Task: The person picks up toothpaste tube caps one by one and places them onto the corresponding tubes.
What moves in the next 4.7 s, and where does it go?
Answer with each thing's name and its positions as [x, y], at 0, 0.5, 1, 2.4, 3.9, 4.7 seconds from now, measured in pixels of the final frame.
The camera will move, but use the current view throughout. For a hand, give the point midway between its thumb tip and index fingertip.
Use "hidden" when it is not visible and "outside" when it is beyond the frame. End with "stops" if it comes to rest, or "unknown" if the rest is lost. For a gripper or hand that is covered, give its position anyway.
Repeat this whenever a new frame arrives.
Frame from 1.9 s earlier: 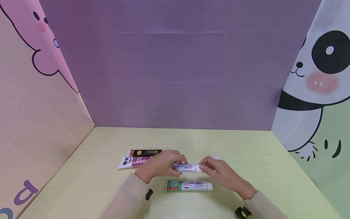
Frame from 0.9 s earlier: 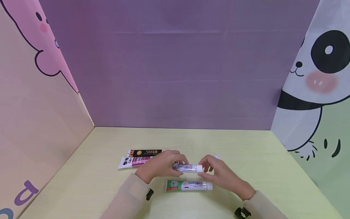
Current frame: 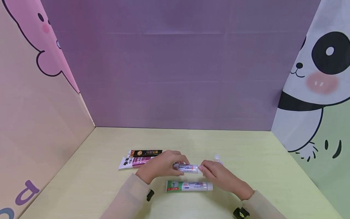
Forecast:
green and white toothpaste tube: [180, 168] [181, 168] [181, 168] [185, 166] [187, 174] [187, 175]
small white toothpaste cap: [200, 169] [200, 168] [201, 169] [208, 166] [207, 175] [208, 176]
left hand: [181, 169] [181, 169] [181, 169] [170, 167] [172, 173] [172, 174]
right hand: [195, 169] [194, 167] [194, 170] [201, 167] [201, 175] [200, 173]

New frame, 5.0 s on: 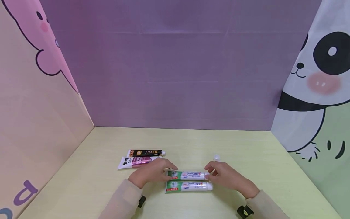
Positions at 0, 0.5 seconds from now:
left hand: [170, 172] [161, 161]

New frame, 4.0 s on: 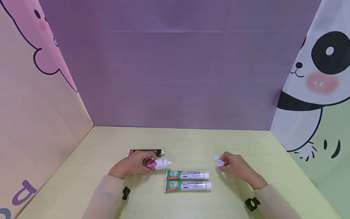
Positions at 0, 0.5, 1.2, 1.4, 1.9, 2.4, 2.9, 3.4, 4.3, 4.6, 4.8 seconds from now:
pink and white toothpaste tube: [148, 164] [153, 163] [160, 164] [161, 164] [167, 164] [171, 165] [173, 166] stops
white toothpaste cap: [220, 163] [219, 163] [213, 162] [211, 164] [204, 163] [201, 165] stops
left hand: [150, 164] [154, 164] [161, 164] [162, 164] [168, 165] [171, 166] [174, 166] stops
right hand: [214, 164] [212, 162] [205, 162] [205, 164] [198, 164] [196, 166] [194, 166] [193, 167] [195, 166] [195, 162] [194, 162]

